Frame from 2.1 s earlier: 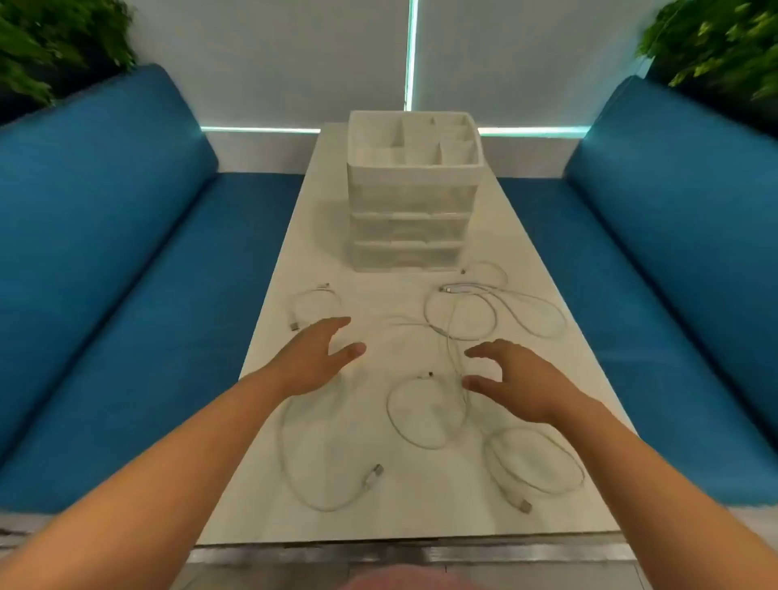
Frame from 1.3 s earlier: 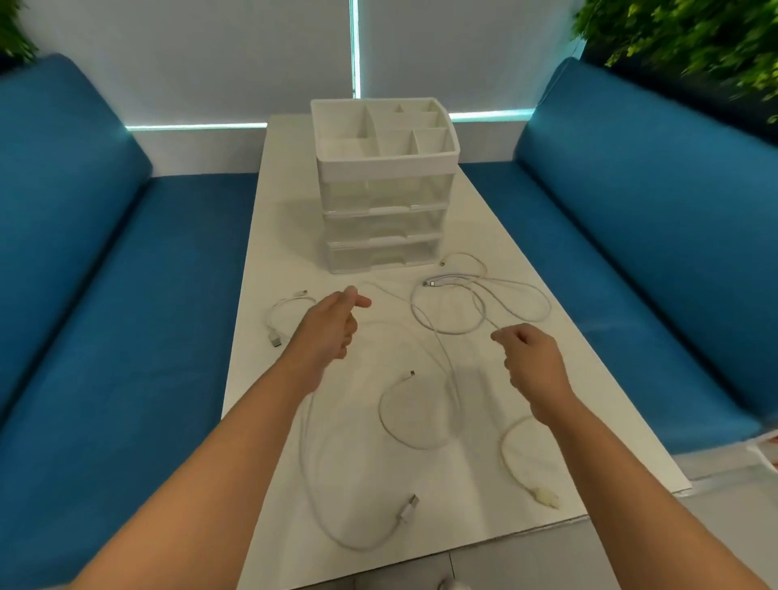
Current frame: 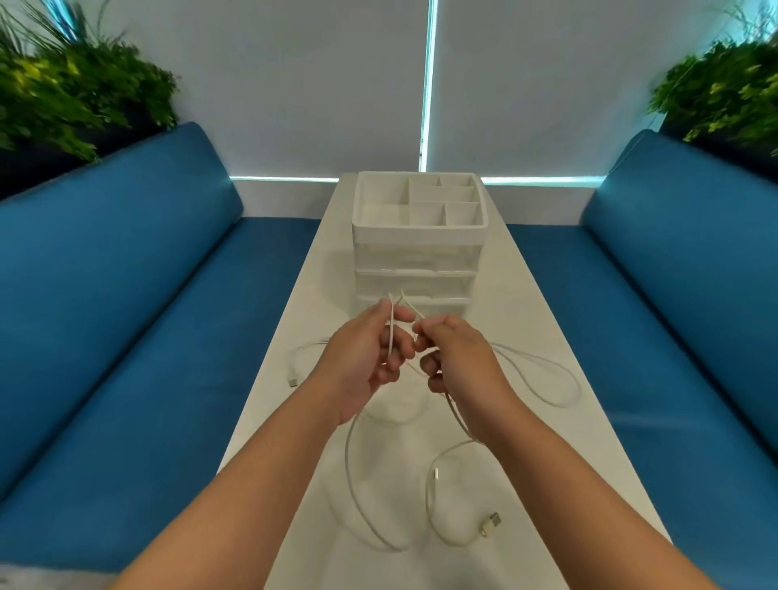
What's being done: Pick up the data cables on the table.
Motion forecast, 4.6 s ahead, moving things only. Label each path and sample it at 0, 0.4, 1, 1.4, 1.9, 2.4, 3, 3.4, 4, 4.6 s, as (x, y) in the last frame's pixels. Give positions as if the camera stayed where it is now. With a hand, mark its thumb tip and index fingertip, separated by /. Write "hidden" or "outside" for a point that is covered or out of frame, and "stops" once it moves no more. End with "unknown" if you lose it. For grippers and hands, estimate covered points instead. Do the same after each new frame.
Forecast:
white USB cable: (390, 335) (355, 413) hidden hidden hidden hidden hidden hidden hidden hidden
cream USB cable: (425, 328) (412, 393) hidden hidden hidden hidden hidden hidden hidden hidden
thin white USB cable: (304, 356) (304, 356) (304, 356) (304, 356) (304, 356) (295, 367) (333, 343) (388, 334) (405, 337) (380, 339)
bundle of white data cables: hidden hidden (420, 363) (341, 380) (257, 417) (203, 433) (253, 415) (286, 412) (335, 404) (351, 369)
left hand: (388, 297)/(413, 316) (395, 311)/(398, 338) (434, 381)/(434, 398) (279, 315)/(340, 336) (265, 371)/(261, 388) (207, 376)/(226, 402) (266, 373)/(267, 382) (298, 336)/(285, 360) (344, 338)/(364, 349) (339, 310)/(367, 307)
right hand: (423, 326)/(413, 332) (392, 346)/(383, 357) (387, 301)/(379, 311) (341, 399)/(332, 419) (307, 377)/(319, 421) (289, 379)/(304, 376) (336, 333)/(333, 350) (391, 313)/(382, 318) (401, 312)/(401, 315) (391, 335)/(373, 329)

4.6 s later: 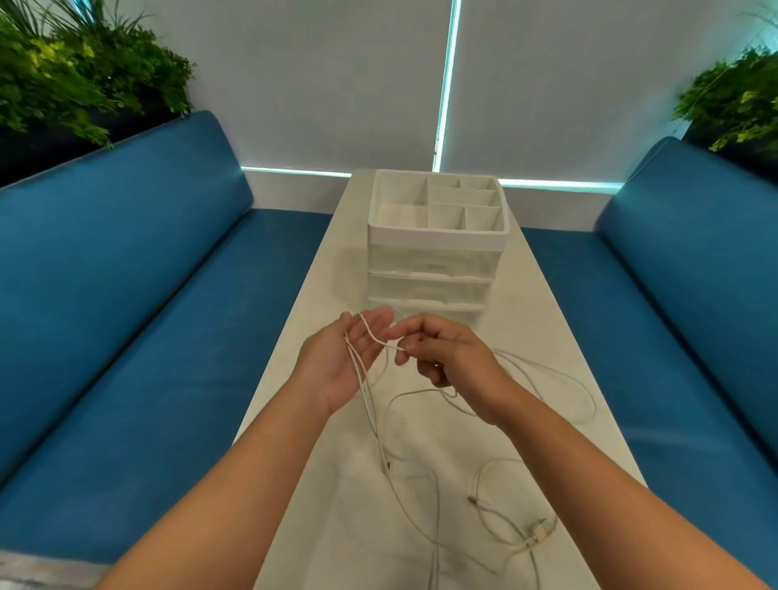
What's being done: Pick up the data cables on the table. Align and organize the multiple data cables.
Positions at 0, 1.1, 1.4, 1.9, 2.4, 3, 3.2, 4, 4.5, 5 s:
thick white data cable: (535, 377) (514, 378) (506, 378) (471, 357) hidden hidden hidden hidden hidden hidden
bundle of white data cables: (362, 377) (375, 402) (386, 402) (431, 377) (434, 368) (430, 382) (419, 384) (414, 361) (399, 355) (385, 355)
left hand: (352, 314)/(382, 312) (390, 325)/(406, 331) (404, 338)/(417, 340) (440, 343)/(455, 349) (451, 371)/(449, 372) (451, 403)/(447, 398) (424, 331)/(449, 357) (375, 310)/(391, 315) (363, 303)/(382, 310) (357, 310)/(377, 304)
right hand: (408, 346)/(389, 338) (499, 377)/(499, 363) (501, 382)/(506, 376) (461, 315)/(459, 328) (423, 344)/(412, 334) (414, 343)/(406, 359) (405, 342)/(411, 360) (405, 376)/(423, 394) (404, 351)/(421, 382) (387, 344)/(386, 360)

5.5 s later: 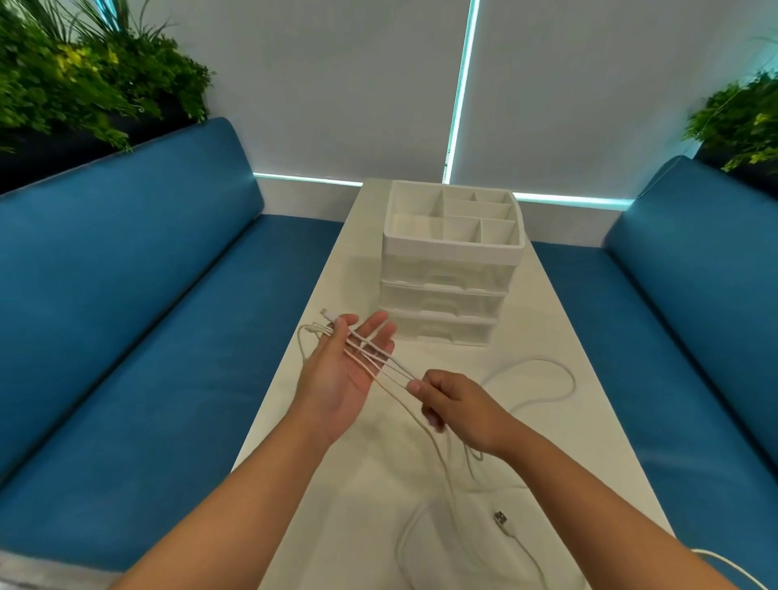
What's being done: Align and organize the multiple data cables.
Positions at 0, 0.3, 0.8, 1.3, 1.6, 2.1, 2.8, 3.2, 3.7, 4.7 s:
bundle of white data cables: (395, 371) (397, 364) (395, 373) (399, 352) (395, 361) (419, 371) (386, 353) (409, 357) (406, 342) (387, 331)
left hand: (342, 318)/(360, 316) (335, 314)/(352, 314) (311, 304)/(320, 307) (351, 297)/(365, 301) (313, 279)/(326, 285) (342, 292)/(359, 300) (324, 296)/(340, 297) (324, 312)/(335, 316) (322, 336)/(330, 343) (369, 305)/(392, 308)
right hand: (407, 381)/(430, 406) (405, 377)/(423, 396) (446, 411)/(483, 423) (379, 375)/(401, 327) (430, 393)/(460, 417) (477, 446)/(488, 393) (405, 370)/(438, 401) (446, 370)/(480, 392) (473, 335)/(467, 342) (383, 334)/(390, 346)

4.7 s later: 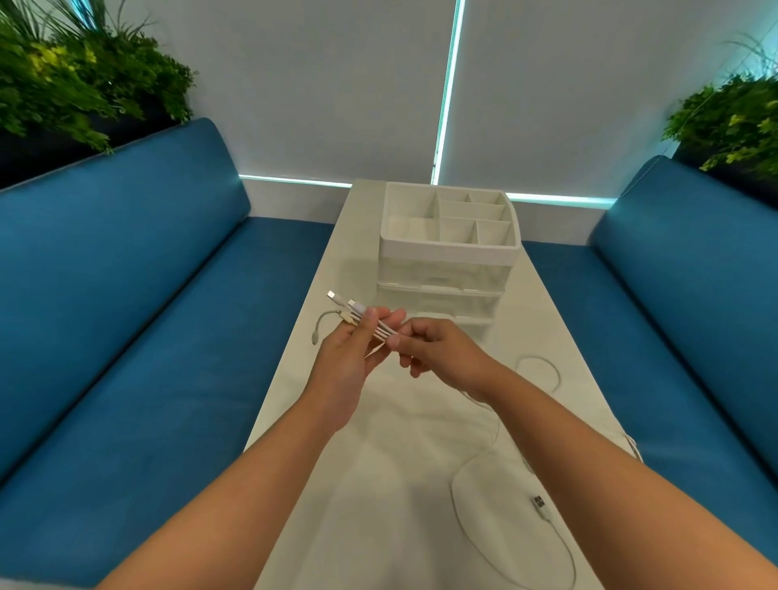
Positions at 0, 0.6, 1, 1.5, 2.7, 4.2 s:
bundle of white data cables: (391, 336) (410, 349) (407, 348) (406, 357) (407, 362) (385, 346)
left hand: (372, 309)/(395, 312) (353, 311)/(370, 314) (359, 311)/(376, 313) (343, 313)/(361, 319) (310, 313)/(326, 319) (346, 313)/(368, 318)
right hand: (387, 338)/(394, 351) (420, 353)/(429, 373) (417, 343)/(431, 365) (434, 363)/(444, 392) (459, 385)/(467, 387) (395, 349)/(388, 375)

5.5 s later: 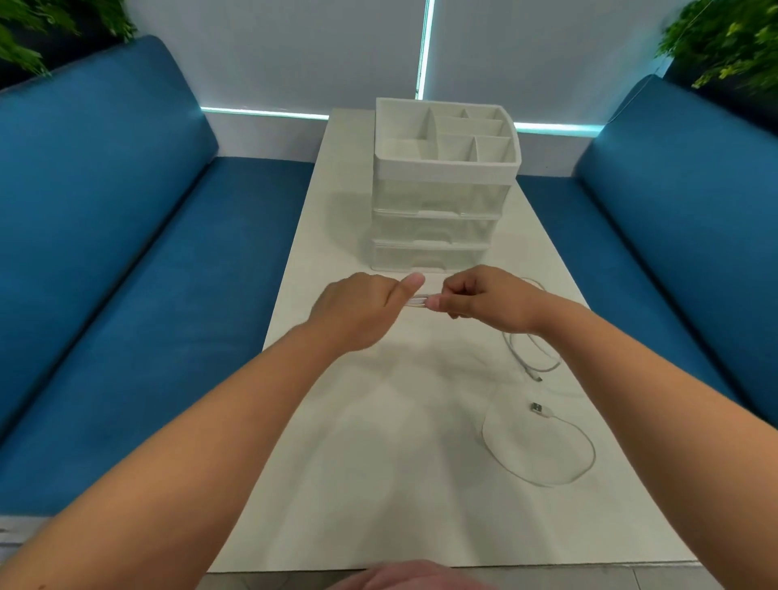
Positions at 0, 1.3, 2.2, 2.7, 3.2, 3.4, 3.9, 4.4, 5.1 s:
bundle of white data cables: (421, 300) (400, 299) (423, 296) (424, 304) (436, 294) (438, 303) (400, 306) (409, 299) (410, 295)
left hand: (420, 273)/(393, 318) (356, 280)/(324, 308) (361, 288)/(353, 299) (340, 307)/(356, 317) (377, 284)/(370, 311) (378, 293)/(371, 318) (397, 296)/(381, 320) (403, 293)/(402, 316) (378, 291)/(352, 311)
right hand: (423, 299)/(454, 317) (440, 298)/(438, 311) (483, 294)/(492, 311) (487, 303)/(485, 303) (498, 286)/(505, 306) (497, 303)/(491, 304) (387, 309)/(412, 320) (411, 295)/(429, 311) (441, 290)/(453, 308)

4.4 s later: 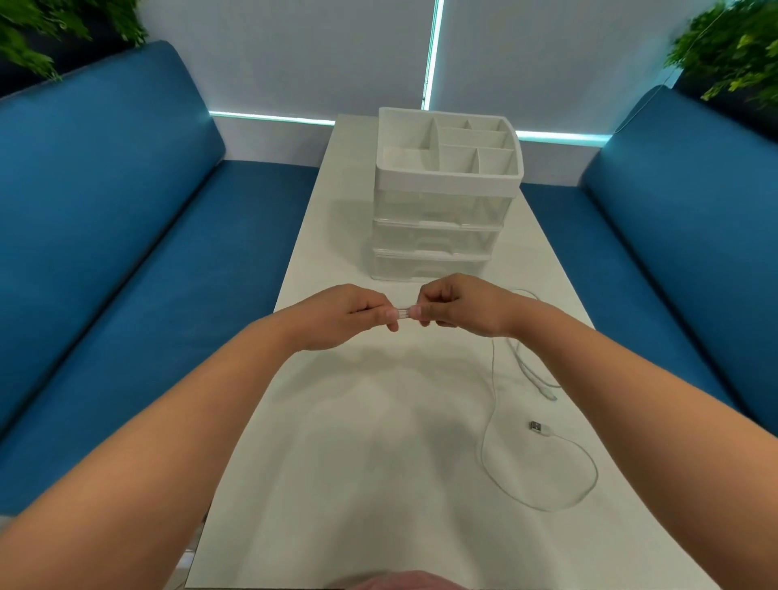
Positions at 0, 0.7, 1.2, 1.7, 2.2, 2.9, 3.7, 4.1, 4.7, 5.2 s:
bundle of white data cables: (405, 313) (406, 308) (414, 303) (429, 292) (433, 283) (427, 291) stops
left hand: (398, 307)/(397, 330) (374, 303)/(347, 323) (362, 303)/(364, 316) (427, 278)/(430, 297) (427, 271)/(380, 294) (412, 269)/(399, 312) (388, 275)/(344, 298) (378, 281)/(330, 302) (370, 267)/(364, 289) (368, 263)/(332, 291)
right hand: (406, 308)/(425, 325) (438, 304)/(450, 322) (460, 299)/(461, 314) (428, 292)/(425, 310) (437, 279)/(450, 299) (440, 284)/(461, 312) (457, 310)/(489, 324) (468, 288)/(470, 309) (484, 277)/(488, 300) (479, 289)/(509, 308)

